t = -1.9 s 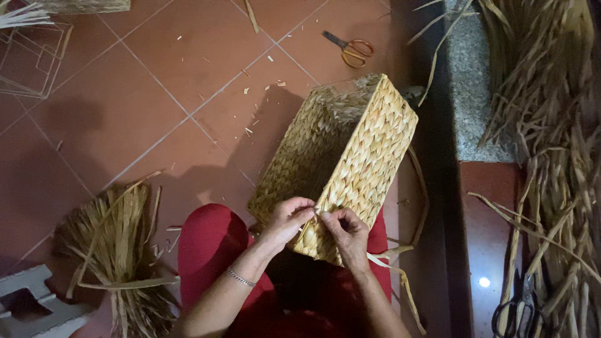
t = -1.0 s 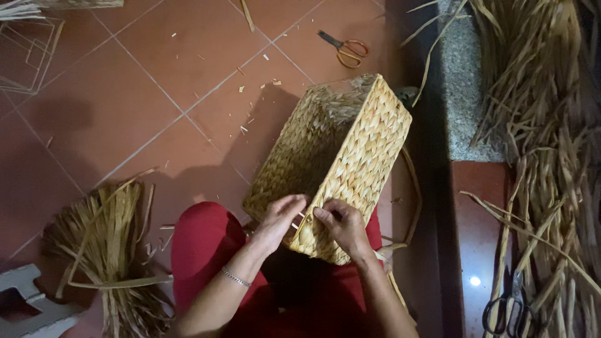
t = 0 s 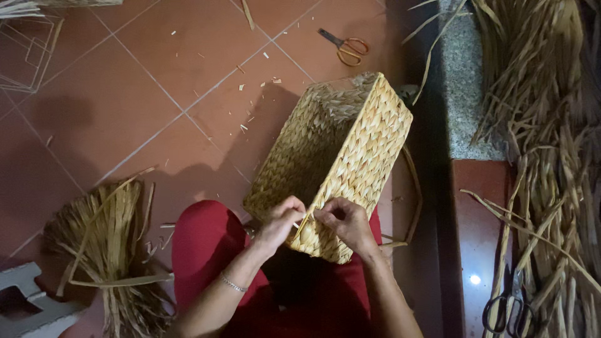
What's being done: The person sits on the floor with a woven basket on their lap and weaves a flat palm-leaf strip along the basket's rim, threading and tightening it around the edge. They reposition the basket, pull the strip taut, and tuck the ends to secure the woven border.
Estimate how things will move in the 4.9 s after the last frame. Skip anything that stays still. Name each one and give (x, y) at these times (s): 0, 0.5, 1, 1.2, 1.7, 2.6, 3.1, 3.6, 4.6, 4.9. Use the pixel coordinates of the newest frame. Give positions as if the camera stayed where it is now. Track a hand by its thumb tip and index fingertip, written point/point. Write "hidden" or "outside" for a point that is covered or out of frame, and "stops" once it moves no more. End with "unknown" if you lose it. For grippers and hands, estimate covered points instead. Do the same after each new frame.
flat palm-leaf strip: (313, 212) (331, 224) (334, 245) (331, 252) (278, 277) (201, 177) (196, 173) (179, 174) (213, 165) (233, 149)
left hand: (300, 215)/(301, 215) (310, 214)/(305, 210) (307, 216)/(305, 221) (309, 215)/(305, 218) (308, 222)/(306, 220) (183, 168)/(193, 168) (143, 150)/(109, 140) (117, 148)/(113, 137) (238, 179)/(241, 178) (291, 213)/(290, 205)
right hand: (320, 215)/(323, 215) (340, 234)/(347, 238) (343, 262)/(352, 271) (338, 268)/(342, 277) (289, 289)/(286, 285) (313, 213)/(314, 209) (319, 216)/(317, 210) (317, 217)/(317, 211) (321, 215)/(321, 206) (319, 217)/(318, 205)

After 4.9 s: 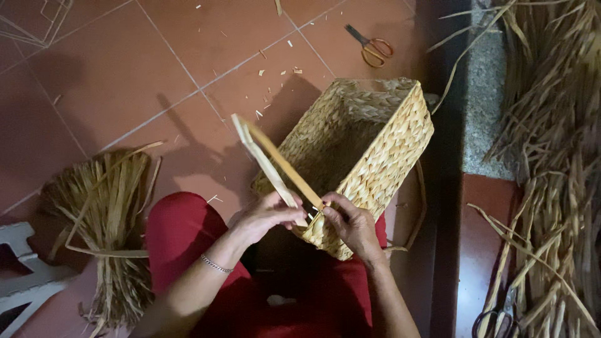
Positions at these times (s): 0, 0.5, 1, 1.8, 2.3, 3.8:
flat palm-leaf strip: (246, 133) (262, 151) (268, 151) (280, 147) (270, 160) (303, 199)
left hand: (295, 205)/(294, 197) (306, 208)/(307, 200) (307, 212)/(307, 201) (314, 215)/(315, 203) (312, 208)/(316, 200) (316, 208)/(319, 203)
right hand: (324, 212)/(324, 200) (323, 212)/(326, 198) (322, 213)/(325, 197) (324, 211)/(327, 197) (323, 211)/(327, 197) (363, 262)/(361, 264)

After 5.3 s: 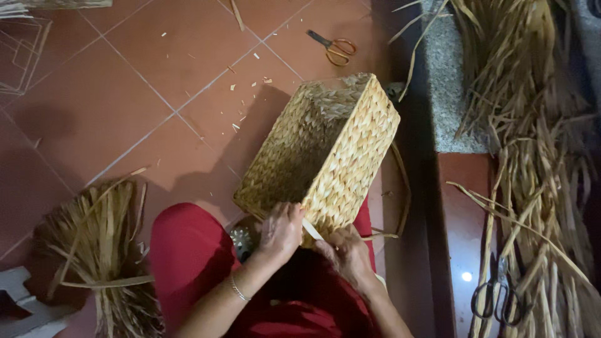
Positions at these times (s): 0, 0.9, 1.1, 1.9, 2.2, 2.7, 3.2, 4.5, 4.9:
flat palm-leaf strip: (314, 233) (315, 266) (300, 226) (182, 161) (160, 155) (161, 160) (181, 139) (253, 143) (245, 148)
left hand: (303, 212)/(298, 212) (301, 228)/(302, 208) (292, 208)/(295, 201) (120, 137)/(124, 140) (121, 139)/(62, 131) (86, 151)/(58, 121) (226, 181)/(232, 179) (301, 216)/(304, 205) (305, 216)/(308, 212)
right hand: (319, 243)/(324, 236) (327, 268)/(312, 267) (314, 227)/(312, 224) (309, 226)/(303, 200) (309, 229)/(304, 200) (308, 229)/(302, 204) (305, 228)/(303, 202) (310, 226)/(314, 221) (312, 223)/(316, 219)

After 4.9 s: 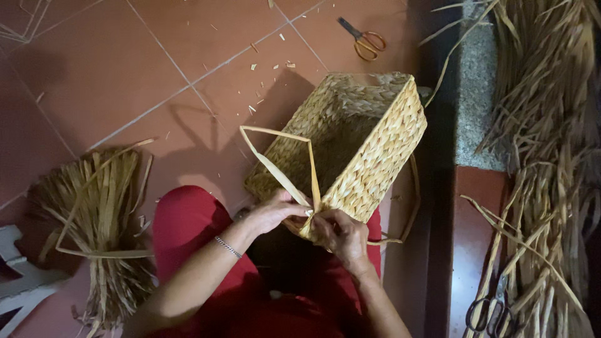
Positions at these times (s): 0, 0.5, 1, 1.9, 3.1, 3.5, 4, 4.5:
woven rectangular basket: (339, 155) (340, 157) (338, 158) (338, 157) (339, 141) (353, 145) stops
flat palm-leaf strip: (258, 133) (346, 251) (369, 285) (318, 236) (301, 227) (335, 229) (325, 221) (255, 136)
left hand: (310, 210)/(313, 206) (312, 219)/(316, 204) (309, 220)/(311, 211) (307, 221)/(301, 223) (312, 184)/(317, 195) (362, 188)/(369, 205) (358, 178)/(374, 187) (211, 109)/(218, 105)
right hand: (318, 219)/(322, 216) (397, 299)/(396, 300) (417, 320)/(421, 315) (321, 249)/(324, 244) (342, 231)/(355, 205) (381, 233)/(396, 208) (360, 222)/(400, 195) (360, 227)/(390, 196)

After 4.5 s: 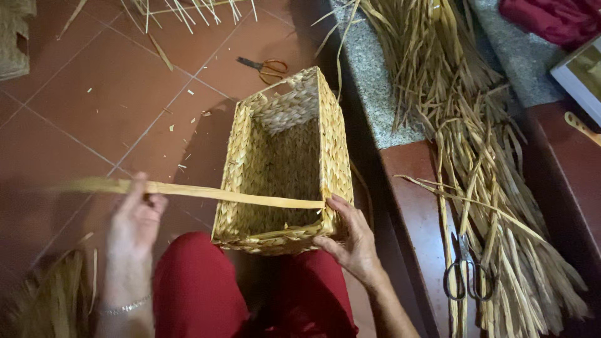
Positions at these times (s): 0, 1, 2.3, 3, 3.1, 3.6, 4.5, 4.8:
flat palm-leaf strip: (193, 192) (175, 179) (248, 135) (232, 146) (228, 149) (245, 138) (367, 239) (382, 262)
left hand: (136, 185)/(144, 178) (150, 181)/(145, 177) (319, 213)/(311, 201) (316, 214)/(314, 204) (317, 214)/(312, 206) (322, 217)/(316, 208) (318, 220)/(317, 211) (319, 221)/(317, 210)
right hand: (316, 240)/(331, 201) (324, 219)/(331, 202) (328, 219)/(327, 211) (333, 223)/(331, 212) (333, 223)/(331, 213) (334, 222)/(332, 213) (421, 270)/(428, 267) (451, 321)/(459, 322)

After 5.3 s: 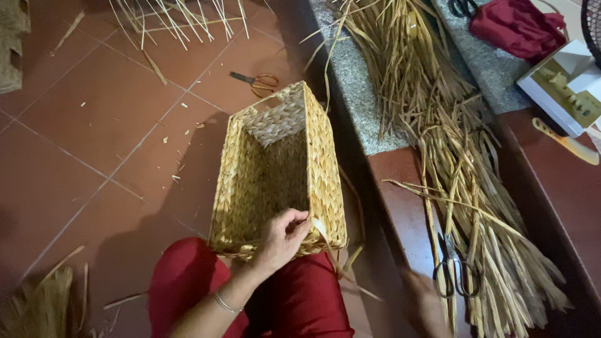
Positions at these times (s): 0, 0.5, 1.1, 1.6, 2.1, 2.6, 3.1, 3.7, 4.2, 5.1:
flat palm-leaf strip: (333, 258) (319, 232) (333, 238) (289, 265) (209, 208) (182, 207) (170, 208) (220, 176) (235, 162) (223, 180)
left hand: (310, 223)/(309, 218) (311, 225)/(306, 224) (314, 230)/(305, 226) (292, 223)/(299, 232) (172, 197)/(185, 194) (113, 197)/(57, 194) (94, 199)/(75, 190) (294, 223)/(293, 214) (301, 225)/(303, 216) (302, 227)/(297, 213)
right hand: (403, 288)/(403, 269) (320, 238)/(328, 236) (341, 244)/(345, 256) (319, 227)/(315, 220) (311, 221)/(303, 214) (312, 228)/(302, 208) (311, 226)/(315, 208) (313, 226)/(321, 221) (313, 228)/(318, 224) (319, 232)/(318, 222)

